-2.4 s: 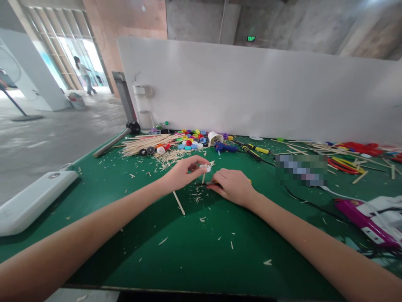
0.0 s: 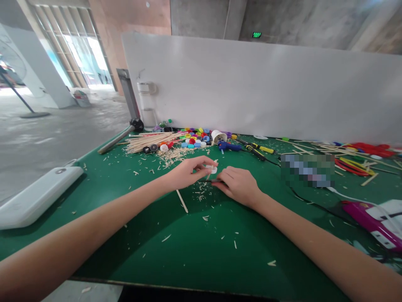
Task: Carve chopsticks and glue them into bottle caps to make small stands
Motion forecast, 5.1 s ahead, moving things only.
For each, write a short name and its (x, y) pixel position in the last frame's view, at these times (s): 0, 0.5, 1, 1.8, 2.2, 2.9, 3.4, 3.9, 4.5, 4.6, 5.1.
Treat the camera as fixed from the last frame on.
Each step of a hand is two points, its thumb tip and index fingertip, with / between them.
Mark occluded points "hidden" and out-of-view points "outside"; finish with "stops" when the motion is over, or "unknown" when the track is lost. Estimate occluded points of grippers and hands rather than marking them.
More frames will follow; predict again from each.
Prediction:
left hand: (211, 170)/(217, 166) (207, 166)/(209, 163) (208, 167)/(209, 164) (207, 166)/(213, 163) (206, 163)/(212, 164) (205, 161)/(211, 161) (205, 160)/(211, 160) (206, 163)/(211, 161) (208, 170)/(211, 169) (209, 170)/(210, 170) (212, 175)/(210, 172)

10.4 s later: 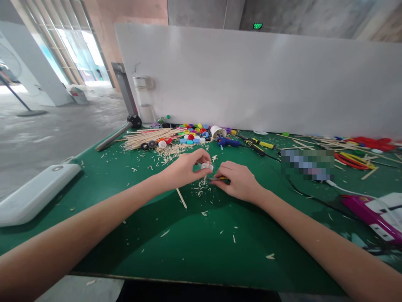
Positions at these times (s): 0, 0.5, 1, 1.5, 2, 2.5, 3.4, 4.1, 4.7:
white bottle cap with wooden stick: (207, 167) (209, 169) (213, 171) (206, 166) (212, 175) (207, 166) (215, 174) (210, 172) (207, 167)
left hand: (211, 170)/(210, 164) (213, 172)/(214, 167) (215, 173)/(216, 169) (210, 169)/(208, 164) (215, 178)/(217, 173) (209, 168)/(208, 163) (217, 177)/(221, 173) (214, 173)/(216, 170) (211, 169)/(210, 164)

